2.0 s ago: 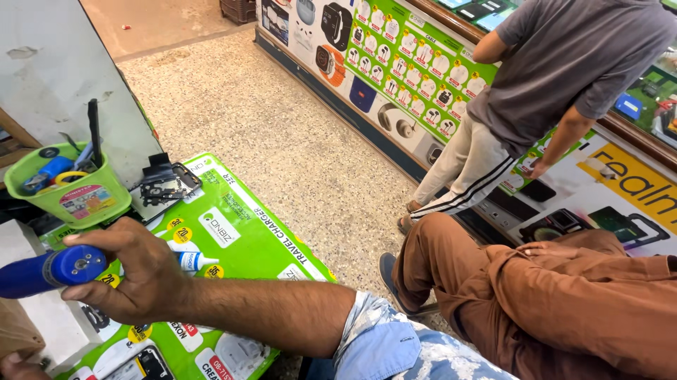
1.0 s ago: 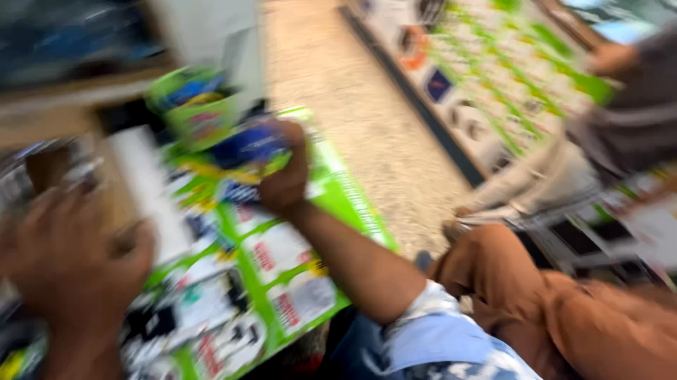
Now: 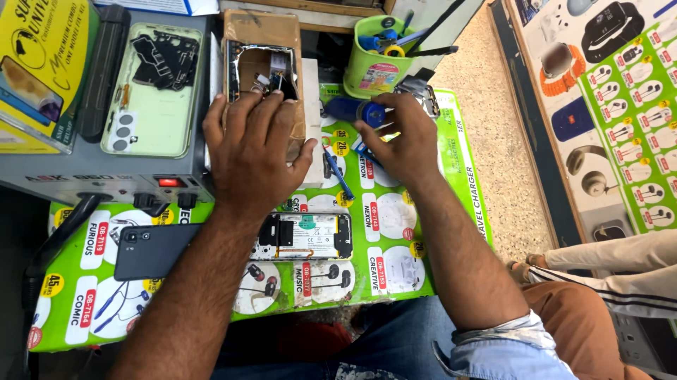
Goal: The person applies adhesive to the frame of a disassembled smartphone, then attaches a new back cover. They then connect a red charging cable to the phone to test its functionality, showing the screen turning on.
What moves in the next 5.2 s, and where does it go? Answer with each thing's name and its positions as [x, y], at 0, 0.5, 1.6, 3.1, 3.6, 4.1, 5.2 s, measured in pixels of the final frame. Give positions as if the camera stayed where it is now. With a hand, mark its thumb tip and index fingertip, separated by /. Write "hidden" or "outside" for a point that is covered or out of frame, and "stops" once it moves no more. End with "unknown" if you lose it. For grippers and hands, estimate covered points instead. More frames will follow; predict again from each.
blue cylindrical can: [352, 111] [334, 103] stops
brown taped cardboard box: [263, 74] [261, 74] [245, 79] [305, 44] [273, 68] [262, 68] [256, 111]
left hand: [311, 142]/[289, 104] [312, 143]/[291, 103] [289, 146]/[269, 116] [320, 137]/[315, 135] [301, 141]/[286, 129] [295, 129]/[275, 119] [267, 131]/[257, 136]
right hand: [359, 126]/[378, 103] [332, 144]/[343, 121] [338, 138]/[349, 113] [356, 135]/[370, 112] [350, 133]/[365, 110] [488, 144]/[487, 135] outside/[676, 276]

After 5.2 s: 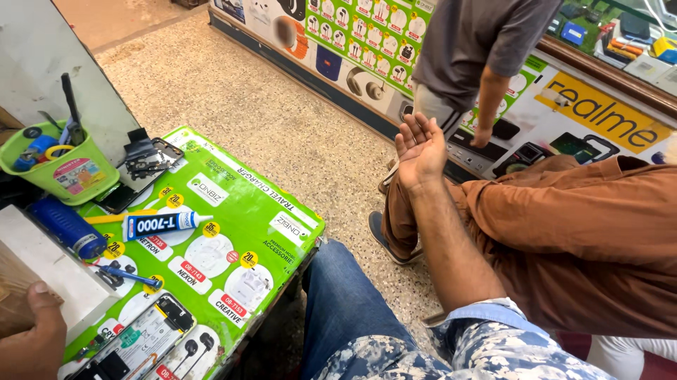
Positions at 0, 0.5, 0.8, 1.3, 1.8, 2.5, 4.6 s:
brown taped cardboard box: [15, 296] [27, 302] [25, 304] outside outside outside outside
bunch of red rubber bands: hidden hidden hidden hidden [276, 227] [206, 247] hidden
left hand: [47, 300]/[48, 310] [42, 311]/[58, 312] [45, 310]/[50, 310] [25, 315]/outside [15, 319]/outside [10, 314]/outside outside
right hand: [434, 120]/[419, 116] [436, 126]/[418, 119] [431, 126]/[410, 114] [356, 142]/[327, 126] [310, 187]/[290, 176] [274, 208]/[249, 204] outside

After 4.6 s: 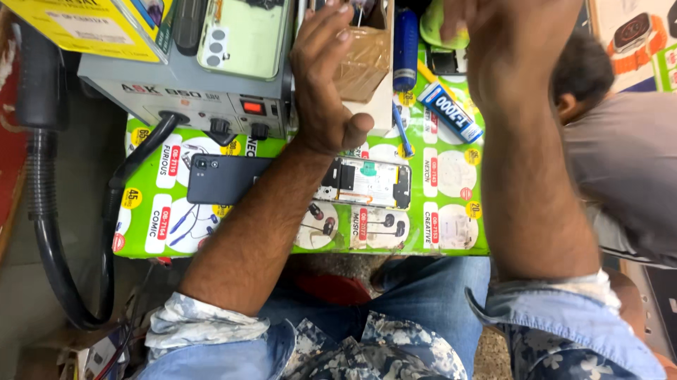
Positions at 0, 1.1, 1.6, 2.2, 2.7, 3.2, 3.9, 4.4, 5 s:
brown taped cardboard box: [358, 47] [367, 63] stops
T-7000 glue tube: [450, 112] [450, 112] [450, 112] [450, 112] [450, 112] [450, 112] [439, 101] [466, 77] [462, 93]
left hand: [365, 120]/[349, 36] [335, 219]/[316, 201] [460, 224]/[456, 196] [448, 26]/[447, 16] [347, 1]/outside [349, 4]/outside [422, 81]/[409, 66] [438, 121]/[435, 78] [445, 127]/[439, 84]
right hand: [447, 30]/[450, 39] [407, 135]/[419, 115] [402, 125]/[420, 114] [403, 120]/[421, 105] [407, 121]/[426, 108] [410, 117]/[428, 105] [449, 125]/[448, 82] [499, 73]/[462, 52] [533, 68]/[480, 60]

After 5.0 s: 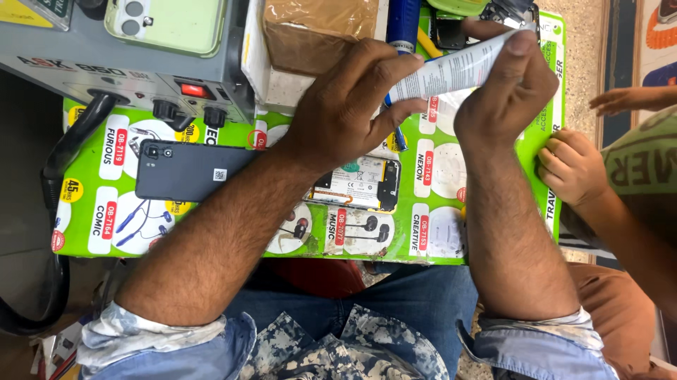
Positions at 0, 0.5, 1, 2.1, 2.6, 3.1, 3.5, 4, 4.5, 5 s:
T-7000 glue tube: [455, 71] [488, 69] [489, 74] [506, 28] [392, 50] [323, 85] [445, 67] [390, 122] [371, 127] [376, 131]
small white glue cap: hidden [415, 98] [395, 87] [312, 122] [265, 129] [227, 134] [202, 138] stops
disassembled smartphone frame: [351, 182] [351, 182] [351, 182] [351, 182] [351, 182] [330, 256] [329, 227] [323, 177] stops
left hand: [426, 112]/[417, 62] [411, 99]/[416, 76] [400, 89]/[386, 88] [317, 127]/[305, 116] unknown
right hand: [530, 43]/[472, 31] [556, 50]/[487, 64] [537, 67]/[485, 55] [572, 5]/[500, 13] [440, 30]/[381, 25] [363, 59]/[317, 65] [493, 52]/[431, 48] [386, 118]/[380, 106] [371, 119]/[366, 112] [375, 121]/[370, 116]

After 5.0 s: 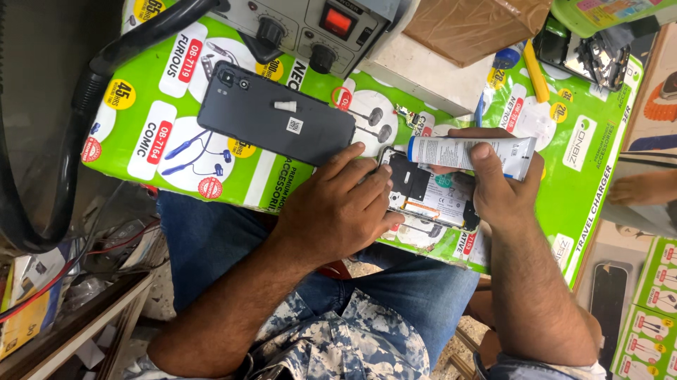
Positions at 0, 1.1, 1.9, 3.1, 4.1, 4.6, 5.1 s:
T-7000 glue tube: [468, 154] [485, 180] [518, 194] [542, 232] [542, 243] [485, 167] [481, 164]
disassembled smartphone frame: [426, 191] [434, 191] [445, 190] [464, 194] [454, 208] [434, 213] [432, 212]
left hand: [396, 226]/[383, 189] [396, 222]/[383, 186] [397, 219]/[383, 184] [400, 220]/[388, 182] [401, 244]/[409, 161] [390, 285]/[400, 245] [401, 260]/[406, 209]
right hand: [479, 145]/[460, 135] [495, 173]/[485, 162] [528, 189]/[517, 176] [550, 226]/[545, 213] [592, 259]/[549, 222] [525, 161]/[484, 152] [505, 156]/[479, 150]

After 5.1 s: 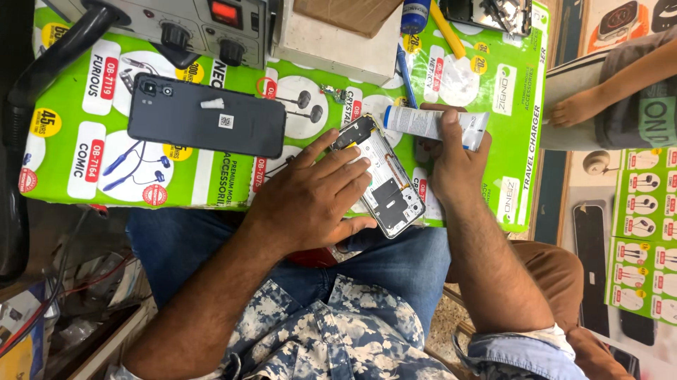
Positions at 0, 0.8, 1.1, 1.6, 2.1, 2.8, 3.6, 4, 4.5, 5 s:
T-7000 glue tube: [432, 125] [442, 145] [454, 165] [474, 199] [487, 229] [477, 226] [494, 185] [492, 189] [486, 205] [486, 225]
disassembled smartphone frame: [378, 175] [376, 175] [379, 175] [379, 174] [381, 170] [391, 181] [387, 179] stops
left hand: [369, 229]/[363, 180] [369, 227]/[362, 177] [372, 225]/[363, 177] [373, 224]/[365, 174] [370, 216]/[367, 170] [380, 183]/[342, 124] [371, 223]/[371, 176] [372, 222]/[370, 174] [371, 226]/[366, 176] [370, 227]/[365, 174]
right hand: [449, 111]/[428, 111] [448, 136]/[438, 132] [457, 155]/[451, 149] [478, 191]/[471, 181] [490, 223]/[484, 210] [512, 226]/[484, 207] [513, 181]/[496, 168] [505, 184]/[490, 173] [492, 198]/[490, 188] [494, 215]/[491, 203]

